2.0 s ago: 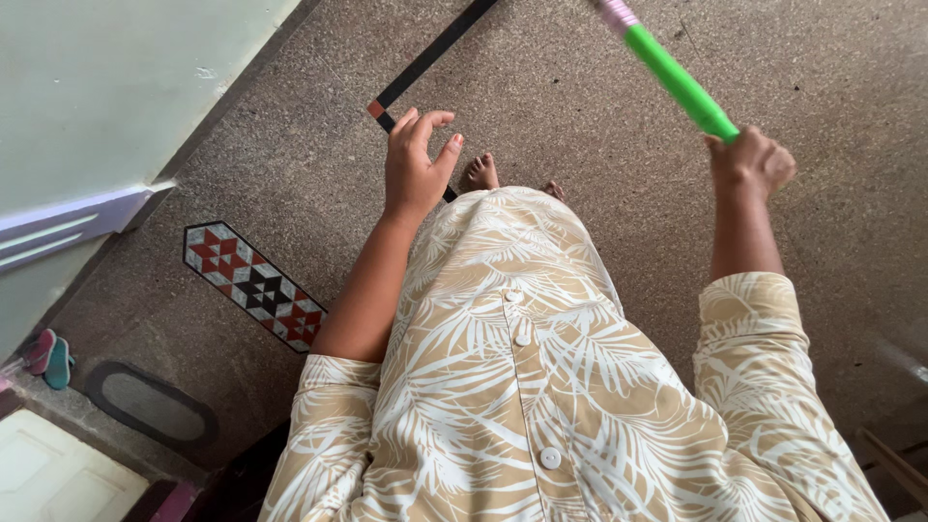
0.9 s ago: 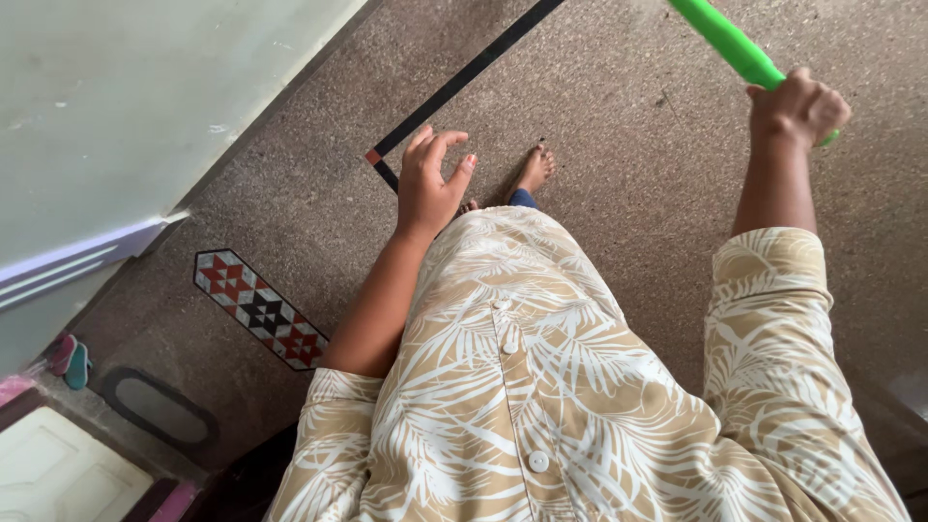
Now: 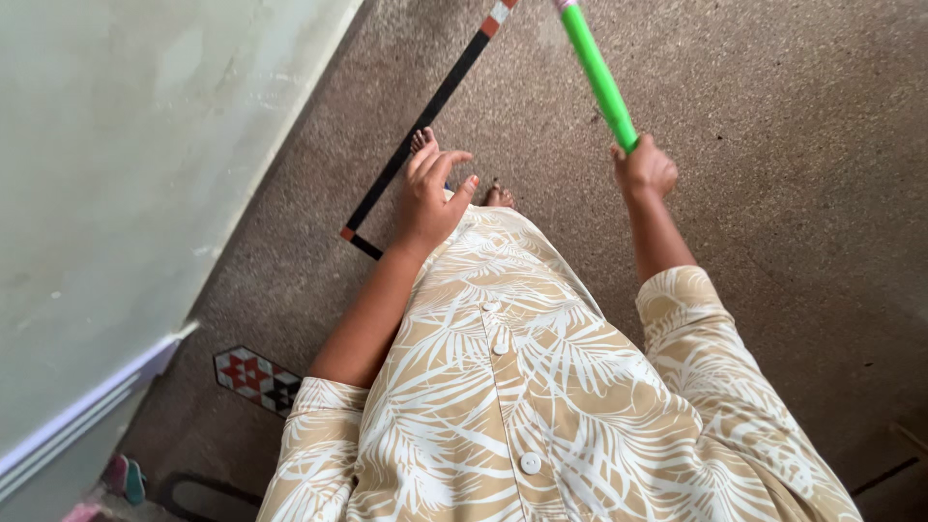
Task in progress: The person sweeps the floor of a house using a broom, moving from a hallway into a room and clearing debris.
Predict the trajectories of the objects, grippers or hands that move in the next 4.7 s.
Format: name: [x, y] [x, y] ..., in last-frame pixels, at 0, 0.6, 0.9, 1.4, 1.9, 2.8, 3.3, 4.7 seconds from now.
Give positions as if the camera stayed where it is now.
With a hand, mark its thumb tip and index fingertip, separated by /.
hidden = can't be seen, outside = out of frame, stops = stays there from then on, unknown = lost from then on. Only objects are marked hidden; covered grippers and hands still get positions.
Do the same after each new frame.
grass broom with green handle: [577, 26] outside outside [583, 10] [573, 94] [623, 129] [589, 163] [504, 139]
left hand: [473, 181]/[464, 160] [410, 64]/[406, 39] [405, 41]/[403, 17] [416, 55]/[417, 32] [434, 68]/[436, 48] [481, 115]/[479, 93] [494, 142]/[491, 120] [434, 132]/[438, 111]
right hand: [616, 149]/[641, 154] [563, 102]/[583, 114] [546, 114]/[566, 126] [578, 148]/[593, 167] [604, 209]/[623, 224] [649, 234]/[667, 250] [637, 280]/[655, 295] [537, 264]/[556, 278]

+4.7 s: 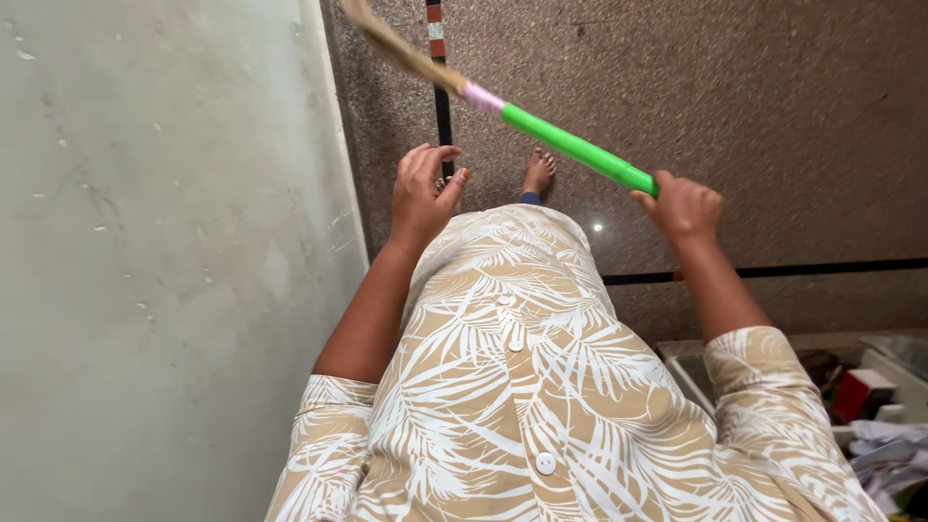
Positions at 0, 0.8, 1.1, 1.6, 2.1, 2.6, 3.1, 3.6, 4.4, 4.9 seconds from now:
grass broom with green handle: [521, 119] [511, 80] [524, 145] [602, 327] [527, 326] [515, 176] [593, 308] [535, 220] [608, 294] [585, 168]
left hand: [466, 173]/[456, 154] [434, 219]/[431, 197] [451, 252]/[449, 232] [473, 326]/[476, 308] [455, 300]/[458, 283] [437, 239]/[439, 220] [457, 244]/[462, 226] [448, 233]/[454, 214] [462, 226]/[468, 205] [507, 218]/[511, 199]
right hand: [634, 195]/[663, 192] [538, 230]/[555, 219] [541, 291]/[554, 277] [543, 431]/[555, 424] [504, 430]/[512, 420] [492, 301]/[507, 287] [514, 383]/[524, 377] [478, 308]/[494, 301] [541, 334]/[545, 333] [539, 275]/[556, 267]

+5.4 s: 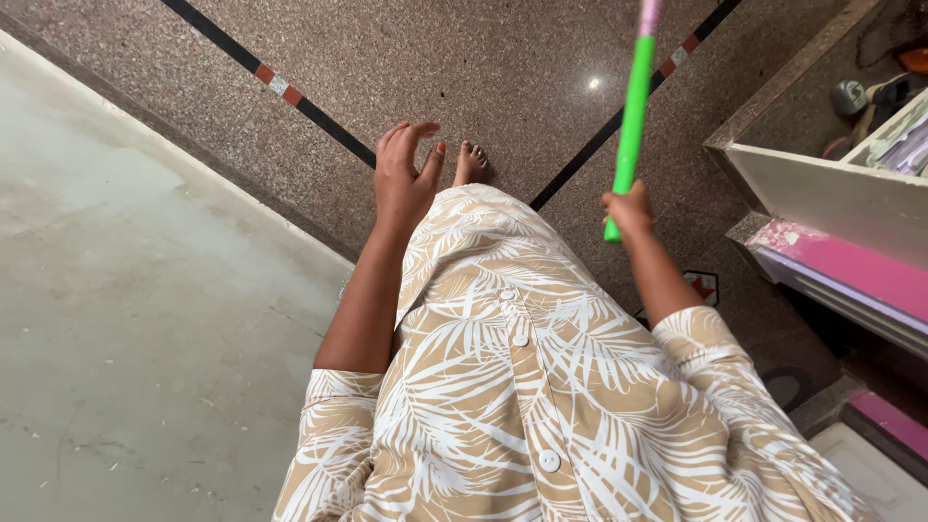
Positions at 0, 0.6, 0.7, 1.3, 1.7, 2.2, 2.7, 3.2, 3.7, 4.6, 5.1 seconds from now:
grass broom with green handle: [644, 55] [541, 28] [518, 20] [668, 1] outside outside outside outside outside outside outside
left hand: [441, 146]/[433, 128] [447, 135]/[435, 117] [448, 134]/[437, 116] [464, 113]/[453, 92] [437, 40]/[429, 13] outside outside outside outside outside outside
right hand: [604, 201]/[621, 189] [552, 158]/[570, 137] [554, 151]/[569, 122] [618, 154]/[631, 140] [577, 94]/[587, 87] [569, 98]/[582, 63] [627, 8]/[630, 14] outside outside outside outside

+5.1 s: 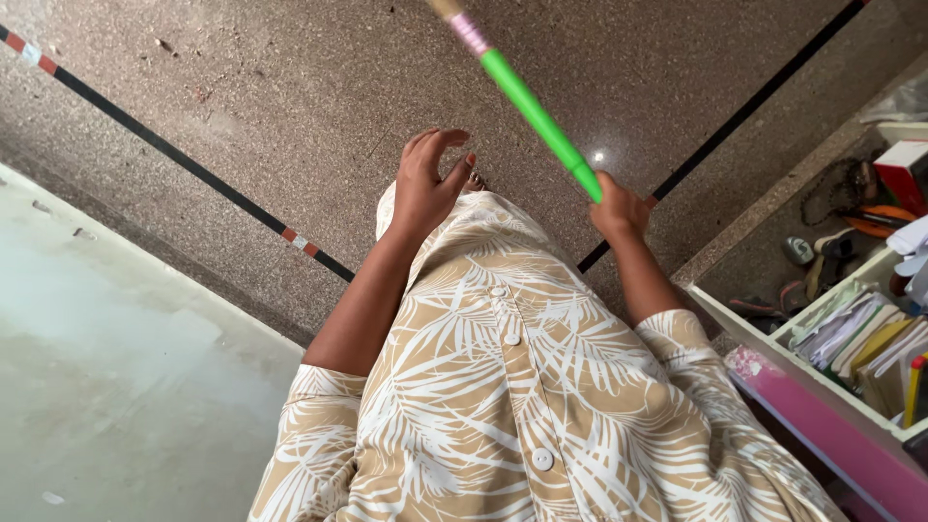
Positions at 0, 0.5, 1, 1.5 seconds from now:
grass broom with green handle: [499, 67] [668, 69] [519, 23] outside
left hand: [470, 156]/[464, 135] [482, 124]/[480, 102] [455, 45]/[455, 20] outside
right hand: [594, 208]/[597, 172] [619, 172]/[629, 166] [566, 152]/[574, 135] [602, 139]/[612, 117]

